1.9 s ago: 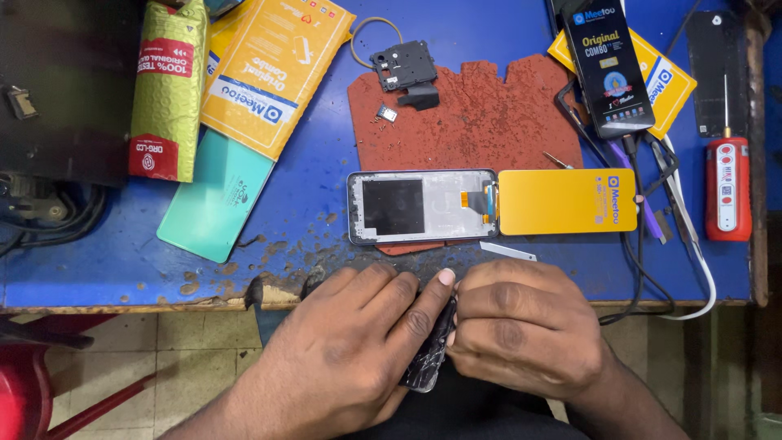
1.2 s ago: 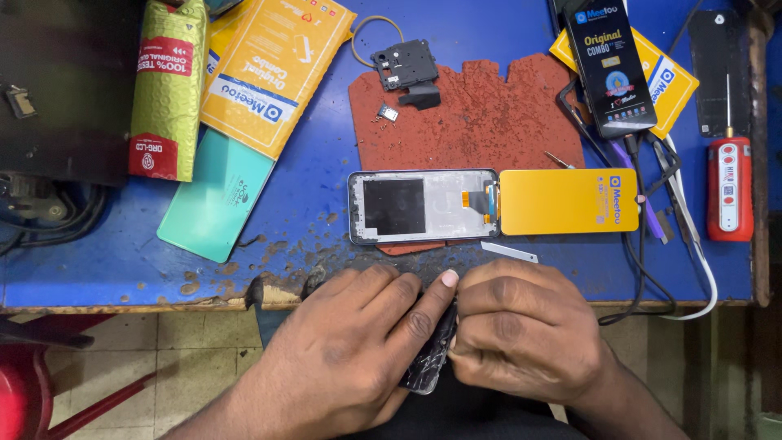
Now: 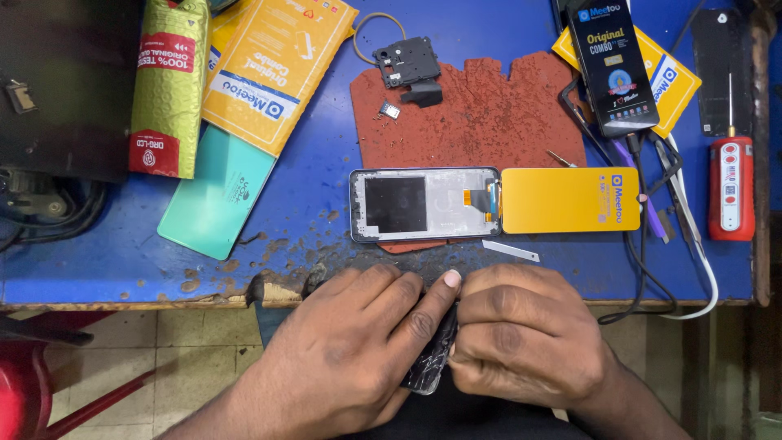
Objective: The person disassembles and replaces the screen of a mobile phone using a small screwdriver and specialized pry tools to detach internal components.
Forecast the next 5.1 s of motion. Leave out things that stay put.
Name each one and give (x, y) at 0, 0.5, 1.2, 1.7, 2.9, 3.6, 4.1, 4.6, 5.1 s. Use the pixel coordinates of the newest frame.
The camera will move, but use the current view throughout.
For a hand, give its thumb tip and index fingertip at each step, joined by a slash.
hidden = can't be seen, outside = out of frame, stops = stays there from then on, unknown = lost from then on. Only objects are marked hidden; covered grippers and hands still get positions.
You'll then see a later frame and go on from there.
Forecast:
cracked black phone screen: (430, 354) (428, 354) (287, 202) (281, 158) (235, 181) stops
thin black speaker grille strip: hidden hidden hidden (474, 219) (446, 301) (448, 267) (444, 272) (438, 267) (430, 268)
left hand: (408, 377)/(451, 273) (407, 381)/(452, 274) (291, 244)/(270, 132) (322, 188)/(263, 87) (431, 284)/(456, 300) (435, 293)/(430, 284) (430, 289)/(426, 285) (415, 267)/(410, 270) (404, 267)/(392, 270)
right hand: (445, 334)/(467, 334) (452, 324)/(474, 330) (476, 283)/(502, 280) (491, 232)/(491, 207) (458, 296)/(457, 278) (470, 280)/(498, 254) (452, 277)/(505, 265) stops

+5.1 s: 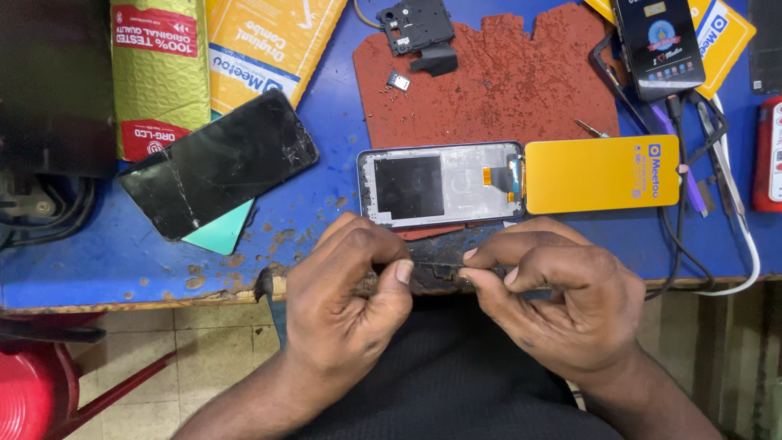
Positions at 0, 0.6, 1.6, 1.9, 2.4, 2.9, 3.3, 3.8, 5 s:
thin black speaker grille strip: (440, 265) hidden hidden (399, 246) (407, 227) (414, 208) (421, 193) stops
red electric glue remover tool: (770, 154) (770, 154) (770, 154) (770, 154) outside (594, 277) (559, 283) (485, 364) (450, 391)
left hand: (411, 262)/(396, 266) (356, 260)/(353, 265) (430, 262)/(420, 273) (388, 251)/(381, 255) (387, 230)/(381, 237) (404, 211)/(396, 208) (394, 207)/(399, 179) (375, 317)/(381, 298) (267, 342)/(291, 345)
right hand: (465, 267)/(528, 260) (471, 264)/(539, 260) (483, 251)/(533, 239) (706, 136)/(727, 126) outside (589, 279)/(568, 219) (548, 297)/(526, 245) (471, 405)/(442, 340) (452, 417)/(423, 373)

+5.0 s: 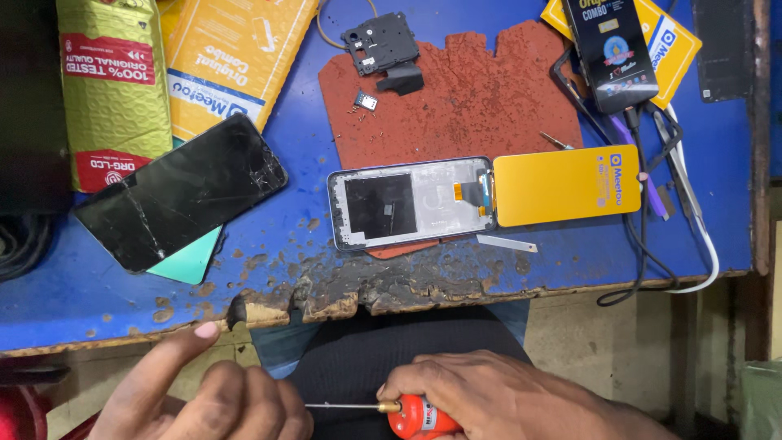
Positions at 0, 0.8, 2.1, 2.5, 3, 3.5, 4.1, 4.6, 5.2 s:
red electric glue remover tool: (425, 417) (520, 297) (512, 283) (488, 272) (480, 268) stops
left hand: (239, 379)/(263, 381) (249, 243)/(264, 218) (386, 234)/(383, 214) (384, 246)/(382, 207) (391, 249)/(386, 206) (391, 247)/(385, 209) (386, 241)/(382, 205) stops
right hand: outside/(400, 397) (539, 277)/(488, 238) (499, 289)/(512, 241) (496, 282)/(496, 236) (483, 282)/(492, 238) stops

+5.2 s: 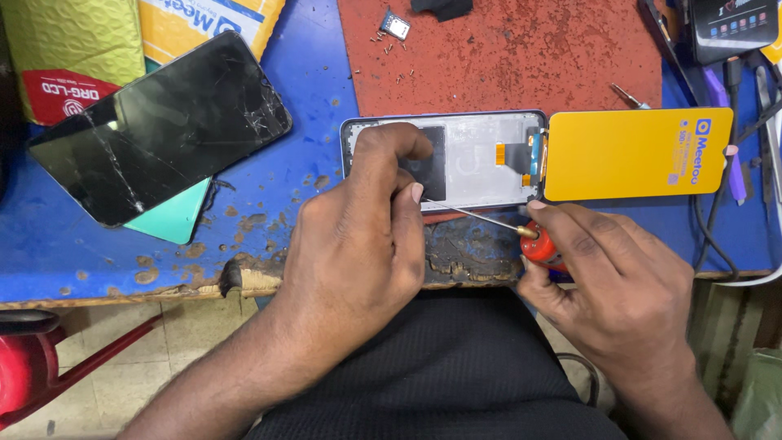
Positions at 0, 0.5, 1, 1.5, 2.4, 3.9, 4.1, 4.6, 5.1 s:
red electric glue remover tool: (541, 247) (539, 245) (535, 250) (535, 248) (544, 250) (564, 239) (563, 237) (557, 237) (550, 238)
left hand: (411, 190)/(413, 145) (411, 186)/(414, 134) (408, 187)/(411, 129) (409, 189)/(411, 132) (420, 189)/(412, 136) (429, 176)/(452, 151) stops
right hand: (524, 252)/(542, 206) (524, 253)/(538, 206) (529, 255)/(534, 211) (527, 255)/(533, 208) (529, 257)/(542, 207) (543, 243)/(569, 191) (539, 240)/(568, 190) (536, 237)/(562, 189) (533, 239)/(554, 190)

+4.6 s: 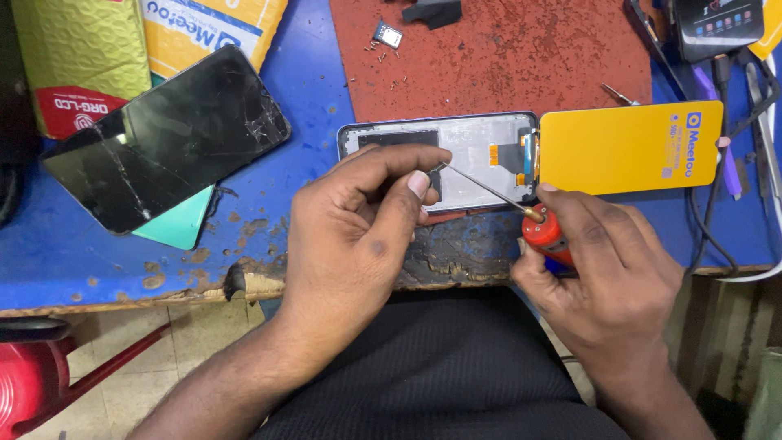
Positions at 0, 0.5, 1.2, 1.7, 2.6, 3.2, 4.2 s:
red electric glue remover tool: (549, 236) (542, 237) (539, 238) (544, 238) (553, 238) (557, 236) (595, 243)
left hand: (419, 179)/(443, 155) (419, 178)/(441, 159) (425, 183)/(441, 158) (430, 188)/(437, 153) (440, 197)/(436, 155) (442, 197)/(439, 155) (435, 192)/(443, 165)
right hand: (529, 237)/(551, 189) (526, 238)/(543, 190) (523, 242)/(542, 193) (524, 243)/(544, 193) (536, 243)/(554, 191) (541, 241)/(557, 190) (556, 238)/(592, 182)

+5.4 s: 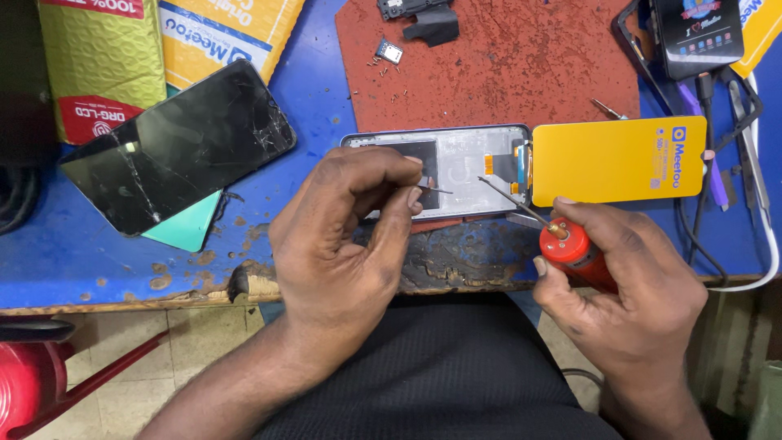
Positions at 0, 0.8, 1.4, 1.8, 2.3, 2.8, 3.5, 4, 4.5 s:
thin black speaker grille strip: (433, 188) (418, 181) (398, 166) (385, 156) (409, 164) (414, 173) (417, 178) (418, 173) (418, 166)
red electric glue remover tool: (578, 257) (570, 256) (569, 255) (564, 254) (541, 249) (532, 248) (527, 247) (543, 245) (541, 247)
left hand: (410, 190)/(404, 174) (392, 175)/(414, 150) (392, 173)/(395, 146) (390, 171)/(403, 148) (410, 180)/(422, 158) (415, 188)/(424, 166) (417, 193)/(426, 171) (416, 191)/(425, 166) (418, 191)/(421, 153)
right hand: (546, 255)/(573, 201) (539, 255)/(563, 201) (539, 254)/(563, 199) (532, 257)/(556, 199) (519, 253)/(537, 196) (511, 253)/(528, 198) (503, 252)/(524, 198) (516, 247)/(540, 188) (516, 252)/(535, 195)

